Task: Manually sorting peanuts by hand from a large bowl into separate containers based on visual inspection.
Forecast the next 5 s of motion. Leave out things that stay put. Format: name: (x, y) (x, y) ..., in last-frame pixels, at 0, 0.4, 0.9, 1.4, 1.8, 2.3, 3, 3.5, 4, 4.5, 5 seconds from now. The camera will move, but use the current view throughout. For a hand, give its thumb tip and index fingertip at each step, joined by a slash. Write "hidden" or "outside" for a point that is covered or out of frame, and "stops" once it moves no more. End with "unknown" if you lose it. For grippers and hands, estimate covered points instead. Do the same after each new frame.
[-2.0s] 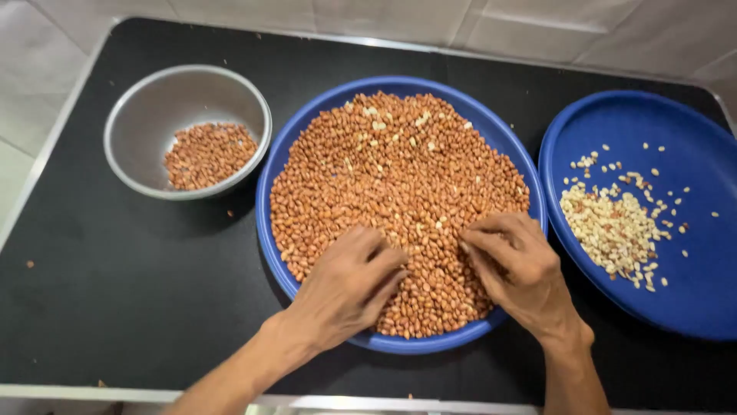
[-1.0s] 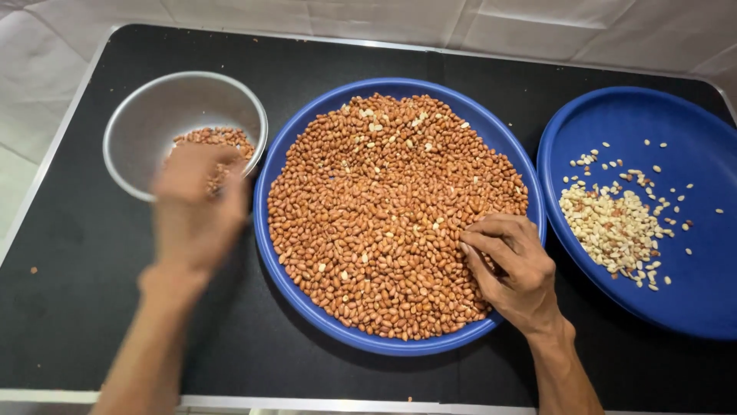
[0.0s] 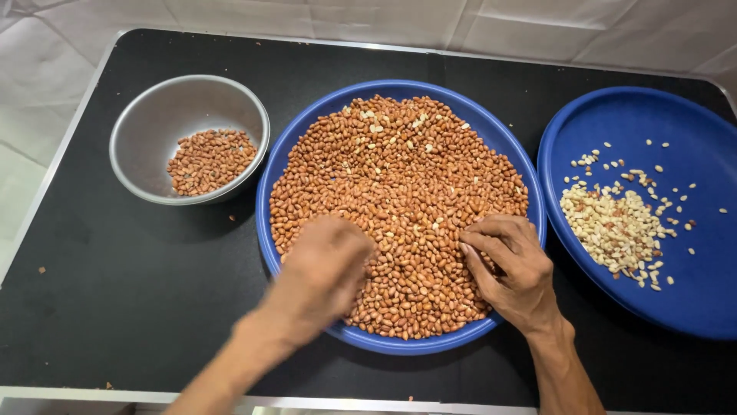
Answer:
pale split peanut: (435, 226) (435, 226) (435, 226) (435, 226) (435, 226) (442, 225) (451, 224) (554, 190) hidden hidden hidden
left hand: (365, 258)/(371, 250) (252, 177)/(253, 176) (404, 260)/(398, 263) (203, 154)/(211, 149) (324, 224)/(329, 218) (323, 222)/(323, 213) stops
right hand: (464, 244)/(462, 235) (464, 244)/(462, 236) (464, 244)/(462, 236) (464, 243)/(461, 239) (449, 220)/(442, 219) (437, 238)/(426, 219) (447, 234)/(446, 222) (558, 198)/(562, 190) (447, 250)/(441, 232) (459, 240)/(453, 231) (449, 293)/(448, 277)

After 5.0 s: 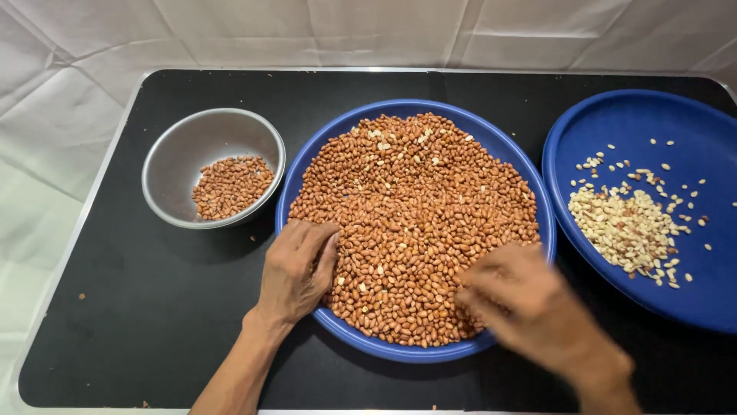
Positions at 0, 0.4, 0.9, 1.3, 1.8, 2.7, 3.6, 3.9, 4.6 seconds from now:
right hand: (463, 299)/(461, 284) (448, 292)/(447, 283) (377, 271)/(372, 267) (515, 255)/(513, 242) (414, 260)/(406, 243) (487, 269)/(482, 260) (451, 270)/(453, 260) (606, 200)/(615, 198) (365, 284)/(375, 291)

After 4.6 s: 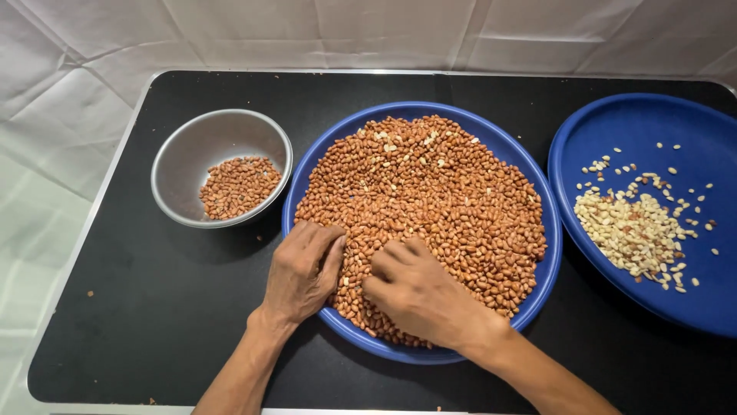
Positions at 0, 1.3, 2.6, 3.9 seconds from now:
left hand: (342, 239)/(343, 237) (322, 232)/(318, 204) (414, 276)/(428, 260) (441, 268)/(432, 270)
right hand: (372, 284)/(382, 291) (362, 279)/(362, 278) (500, 252)/(493, 243) (503, 263)/(498, 250)

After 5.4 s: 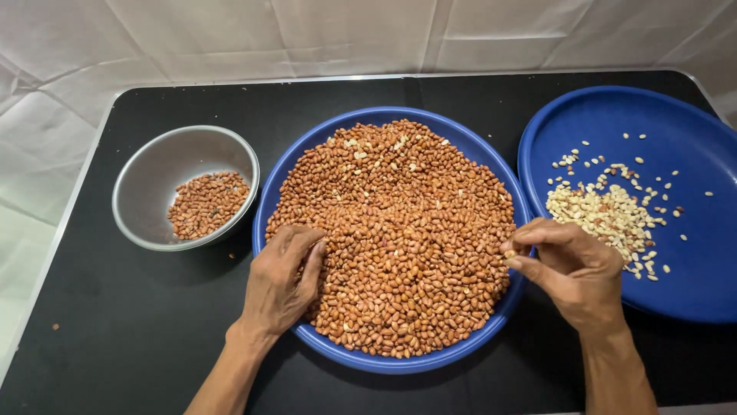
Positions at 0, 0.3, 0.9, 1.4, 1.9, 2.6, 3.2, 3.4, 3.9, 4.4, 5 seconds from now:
left hand: (320, 245)/(322, 236) (319, 245)/(321, 237) (318, 243)/(323, 237) (318, 244)/(321, 239) (316, 242)/(320, 234) (318, 244)/(319, 237) (317, 244)/(322, 238) (317, 244)/(320, 238) (317, 244)/(320, 237) (368, 340)/(364, 333) (323, 248)/(323, 228)
right hand: (509, 267)/(521, 243) (514, 270)/(523, 251) (476, 281)/(470, 261) (441, 249)/(432, 237) (354, 300)/(354, 300) (399, 267)/(394, 259) (322, 326)/(339, 325) (372, 312)/(377, 303) (410, 293)/(411, 292) (616, 234)/(620, 233) (621, 239)/(618, 232)

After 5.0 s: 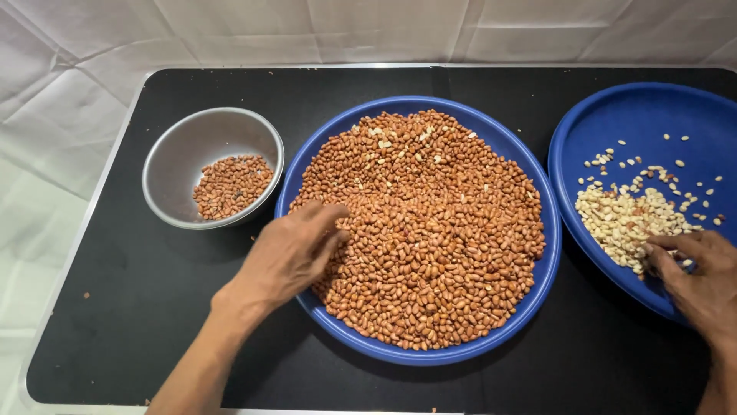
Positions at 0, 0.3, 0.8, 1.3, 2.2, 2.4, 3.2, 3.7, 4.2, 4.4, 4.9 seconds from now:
pale split peanut: hidden hidden hidden hidden hidden (474, 260) (474, 260) (474, 260) (469, 261) (501, 244) hidden
left hand: (346, 237)/(346, 216) (320, 210)/(320, 195) (338, 208)/(329, 184) (361, 163)/(349, 147) (416, 223)/(424, 214) (378, 219)/(380, 215) (338, 218)/(339, 217) stops
right hand: (654, 245)/(651, 238) (566, 234)/(563, 221) (497, 191)/(497, 169) (460, 145)/(456, 136) (455, 209)/(423, 209) (487, 226)/(465, 211) (484, 273)/(478, 260) (484, 270)/(485, 264) (475, 272)/(474, 262) (507, 259)/(504, 245) (549, 238)/(543, 229)

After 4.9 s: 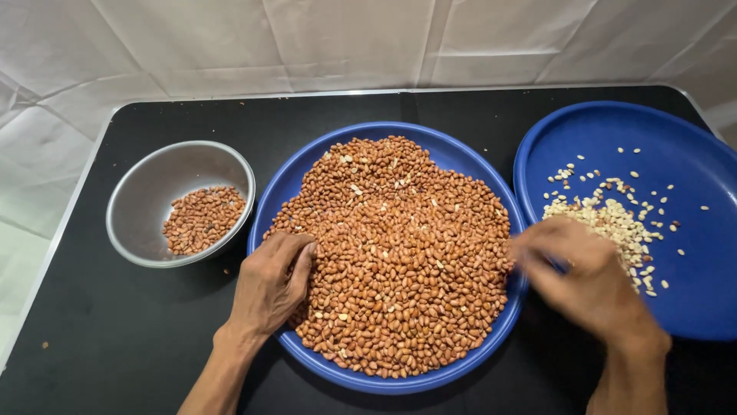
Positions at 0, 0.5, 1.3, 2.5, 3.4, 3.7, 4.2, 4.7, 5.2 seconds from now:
right hand: (516, 256)/(510, 247) (458, 317)/(458, 303) (467, 276)/(464, 253) (369, 331)/(372, 317) (429, 269)/(421, 254) (419, 267)/(423, 260) (429, 294)/(421, 312) (491, 295)/(488, 292) (629, 204)/(628, 195)

